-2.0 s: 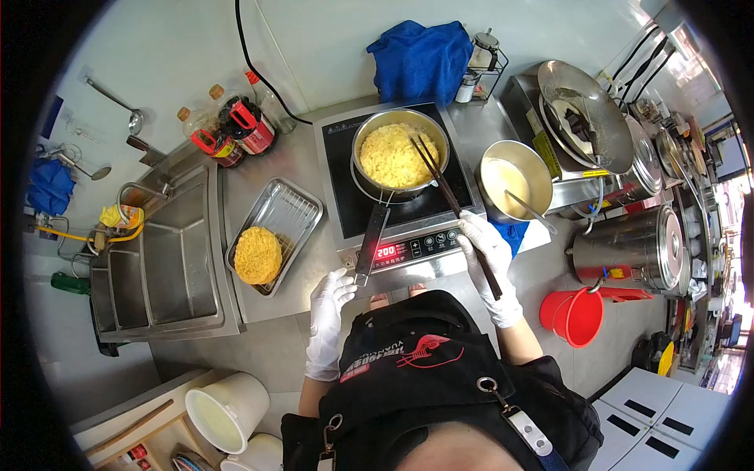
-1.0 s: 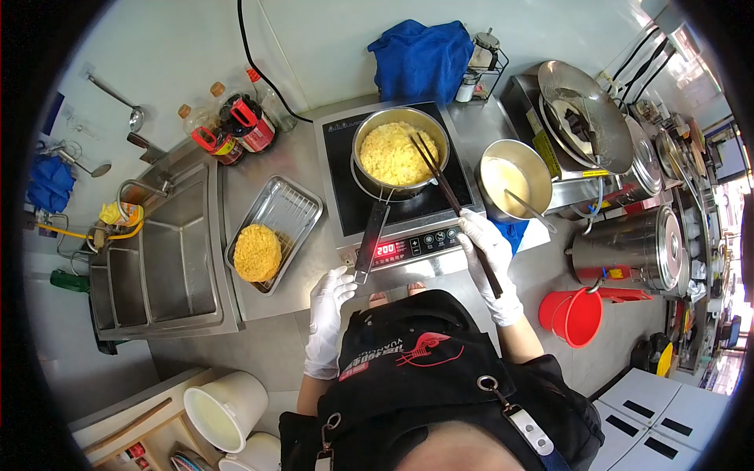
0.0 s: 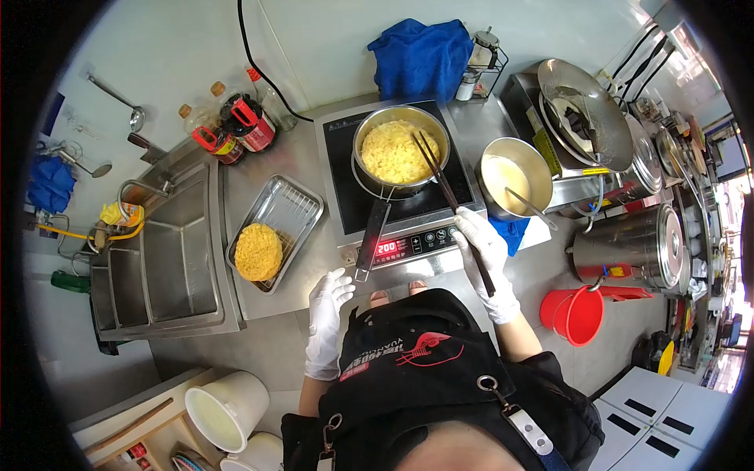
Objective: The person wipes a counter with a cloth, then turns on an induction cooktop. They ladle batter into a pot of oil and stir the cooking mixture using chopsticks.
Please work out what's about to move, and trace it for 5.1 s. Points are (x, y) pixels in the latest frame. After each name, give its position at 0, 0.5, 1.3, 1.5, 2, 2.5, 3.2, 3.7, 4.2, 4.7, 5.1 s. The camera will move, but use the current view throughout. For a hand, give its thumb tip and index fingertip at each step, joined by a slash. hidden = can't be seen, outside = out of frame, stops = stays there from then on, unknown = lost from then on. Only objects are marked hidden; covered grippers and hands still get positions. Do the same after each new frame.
long dark chopsticks: (455, 210) (455, 207) (435, 203) (436, 204) (437, 203) (451, 206) (447, 203) (450, 217) (447, 213) (457, 207) (452, 204)
right hand: (455, 233)/(458, 219) (458, 233)/(459, 219) (439, 231)/(439, 215) (441, 231)/(441, 215) (441, 233)/(442, 214) (454, 235)/(456, 221) (452, 229)/(452, 214) (455, 244)/(456, 231) (453, 241)/(453, 226) (461, 237)/(463, 223) (457, 229)/(458, 216)

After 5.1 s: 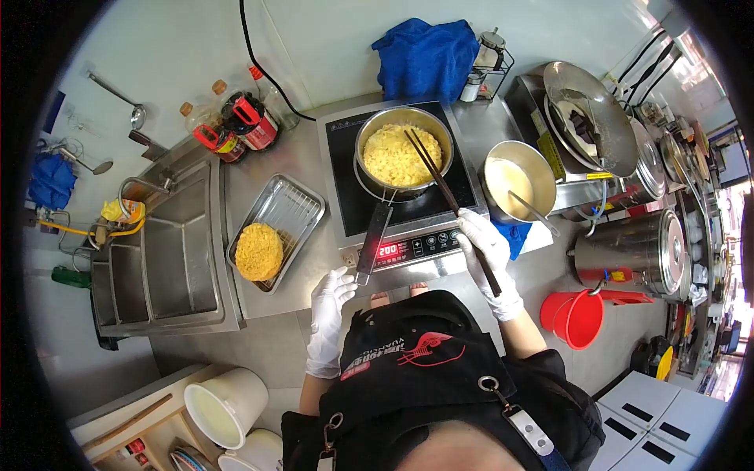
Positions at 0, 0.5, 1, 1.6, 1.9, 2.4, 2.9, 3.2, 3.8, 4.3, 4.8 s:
long dark chopsticks: (455, 210) (454, 209) (454, 209) (455, 208) (457, 208) (460, 208) (500, 212) (496, 213) (498, 213) (516, 184) (507, 142)

